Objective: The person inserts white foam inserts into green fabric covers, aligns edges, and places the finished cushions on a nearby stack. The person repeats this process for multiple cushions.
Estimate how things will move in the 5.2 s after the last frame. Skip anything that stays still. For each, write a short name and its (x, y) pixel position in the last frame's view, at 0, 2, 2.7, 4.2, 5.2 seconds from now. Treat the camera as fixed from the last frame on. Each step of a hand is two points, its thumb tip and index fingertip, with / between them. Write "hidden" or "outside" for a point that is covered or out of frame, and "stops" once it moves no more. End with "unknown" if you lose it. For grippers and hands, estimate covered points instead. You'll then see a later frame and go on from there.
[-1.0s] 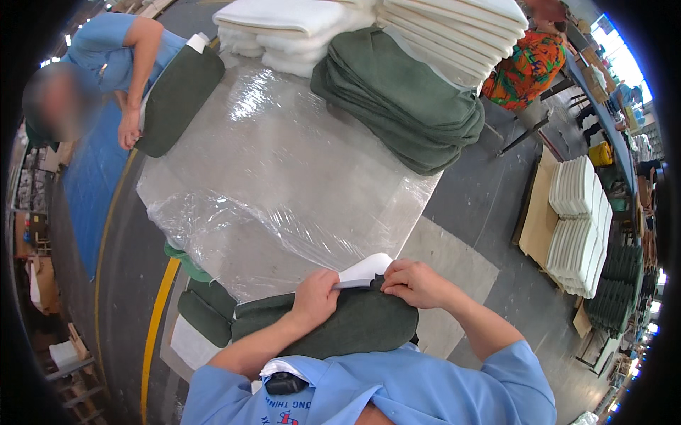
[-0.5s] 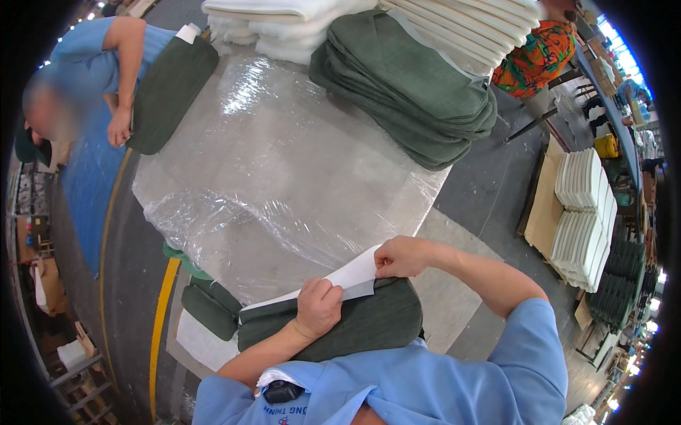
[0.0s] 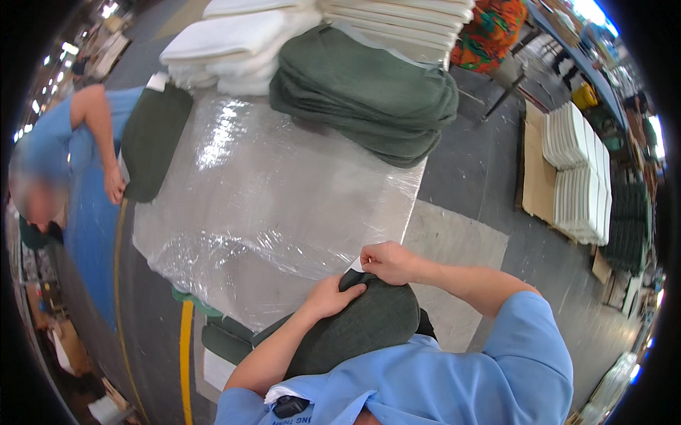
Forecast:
green fabric-covered cushion with white foam insert: (346, 324) (355, 345) (352, 339) (360, 334) (359, 336)
left hand: (360, 289)/(352, 282) (372, 309)/(367, 305) (378, 303)/(375, 299) (398, 300)/(390, 298) (397, 308)/(395, 305)
right hand: (366, 268)/(366, 265) (406, 300)/(382, 297) (395, 304)/(383, 303) (411, 289)/(409, 298) (411, 302)/(408, 304)

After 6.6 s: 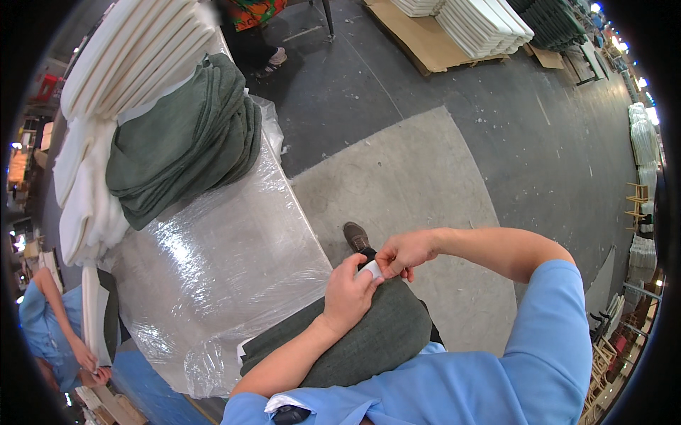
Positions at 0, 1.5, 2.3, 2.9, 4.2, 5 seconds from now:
green fabric-covered cushion with white foam insert: (351, 340) (360, 322) (350, 326) (328, 333) (348, 333) (321, 323)
left hand: (382, 278)/(370, 275) (377, 253)/(367, 262) (357, 262)/(346, 265) (354, 257)/(344, 261) (369, 257)/(358, 259) (228, 377)/(211, 371)
right hand: (383, 278)/(389, 277) (379, 257)/(382, 261) (355, 266)/(352, 274) (361, 262)/(349, 271) (371, 272)/(381, 286) (368, 254)/(366, 268)

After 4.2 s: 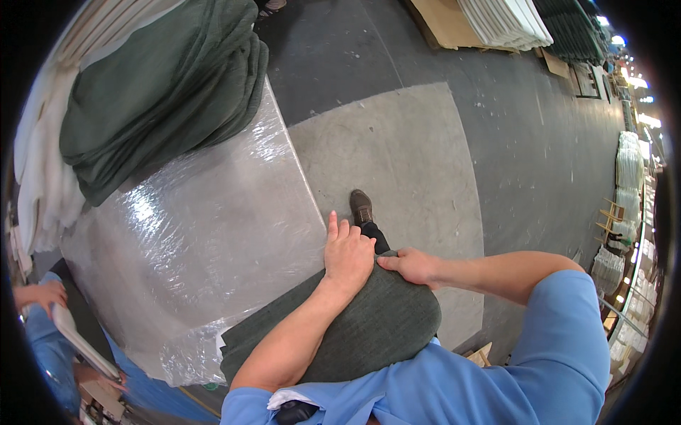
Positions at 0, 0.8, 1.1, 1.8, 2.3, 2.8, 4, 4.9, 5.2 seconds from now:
green fabric-covered cushion with white foam insert: (346, 324) (309, 307) (296, 314) (299, 375) (314, 342) (312, 339) (320, 330) (376, 327) (376, 326)
left hand: (373, 242)/(359, 241) (221, 386)/(199, 379) (292, 365)/(273, 339) (295, 413)/(270, 384) (319, 380)/(300, 337) (380, 281)/(372, 272) (363, 258)/(356, 263) (399, 257)/(391, 264) (386, 262)/(378, 269)
right hand: (376, 260)/(381, 272) (372, 238)/(364, 250) (379, 241)/(365, 246) (347, 308)/(343, 292) (345, 301)/(337, 297) (361, 289)/(344, 289) (362, 261)/(350, 268) (398, 256)/(387, 263) (372, 262)/(370, 269)

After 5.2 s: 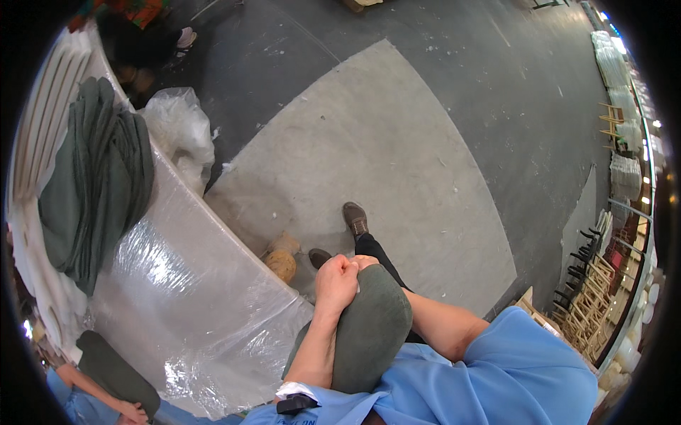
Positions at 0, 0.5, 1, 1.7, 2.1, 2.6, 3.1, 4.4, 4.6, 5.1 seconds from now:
green fabric-covered cushion with white foam insert: (365, 331) (360, 322) (366, 321) (362, 327) (362, 325) (365, 337) (328, 349) (314, 349) (308, 330) (195, 398)
left hand: (354, 263)/(348, 272) (351, 245)/(346, 255) (344, 253)/(341, 261) (332, 249)/(331, 260) (304, 237)/(308, 229) (302, 264)/(308, 254) (278, 347)/(271, 344) (271, 360)/(269, 360) (279, 380)/(277, 380) (253, 408)/(233, 399)
right hand: (345, 264)/(345, 272) (348, 237)/(343, 254) (333, 246)/(334, 253) (388, 234)/(362, 266) (354, 216)/(347, 258) (372, 218)/(368, 258) (290, 280)/(302, 287) (258, 295)/(261, 277) (295, 293)/(299, 250) outside/(197, 400)

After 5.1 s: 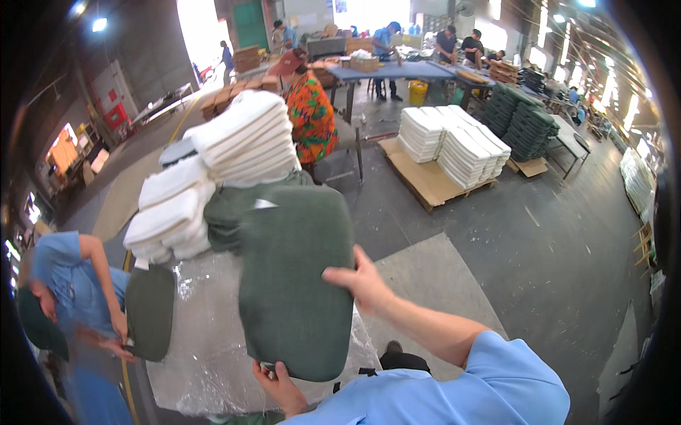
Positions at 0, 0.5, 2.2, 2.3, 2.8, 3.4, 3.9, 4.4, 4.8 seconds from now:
green fabric-covered cushion with white foam insert: (298, 282) (326, 350) (347, 374) (345, 369) (341, 365) (350, 369) (326, 361) (261, 335) (328, 350)
left hand: (277, 366)/(260, 360) (262, 369)/(271, 362) (303, 366)/(300, 373) (295, 370)/(290, 372) (318, 421)/outside (300, 409)/(315, 421) (252, 399)/(263, 392) (268, 351)/(236, 347) (347, 382)/(323, 358)
right hand: (327, 275)/(337, 247) (354, 337)/(320, 330) (315, 338)/(317, 335) (311, 333)/(311, 330) (359, 316)/(373, 300) (346, 307)/(365, 307) (348, 304)/(358, 317) (336, 344)/(340, 356) (356, 273)/(350, 279)

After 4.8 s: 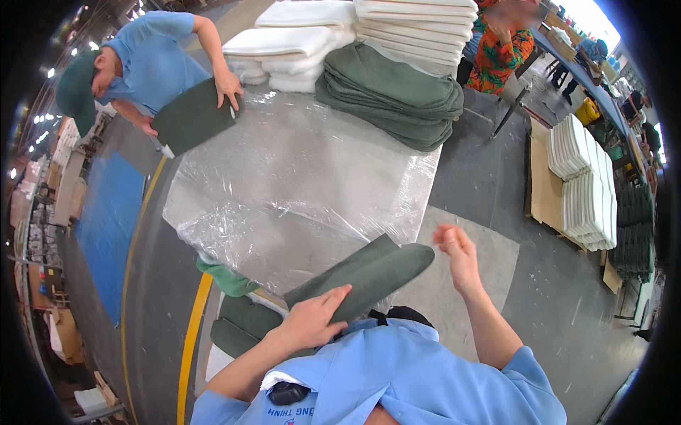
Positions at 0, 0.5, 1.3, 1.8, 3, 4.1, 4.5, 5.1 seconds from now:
green fabric-covered cushion with white foam insert: (360, 282) (362, 301) (366, 304) (345, 301) (353, 298) (340, 244) (371, 248) (384, 242)
left hand: (347, 326)/(348, 286) (350, 293)/(343, 271) (337, 266)/(331, 277) (317, 279)/(308, 276) (273, 341)/(299, 338) (300, 324)/(284, 298) (359, 336)/(343, 294) (386, 328)/(381, 286)
right hand: (446, 230)/(435, 228) (383, 247)/(388, 240) (372, 235)/(371, 241) (362, 238)/(361, 223) (435, 238)/(420, 262) (410, 150)/(390, 161) (387, 145)/(376, 142) (375, 152)/(373, 148)

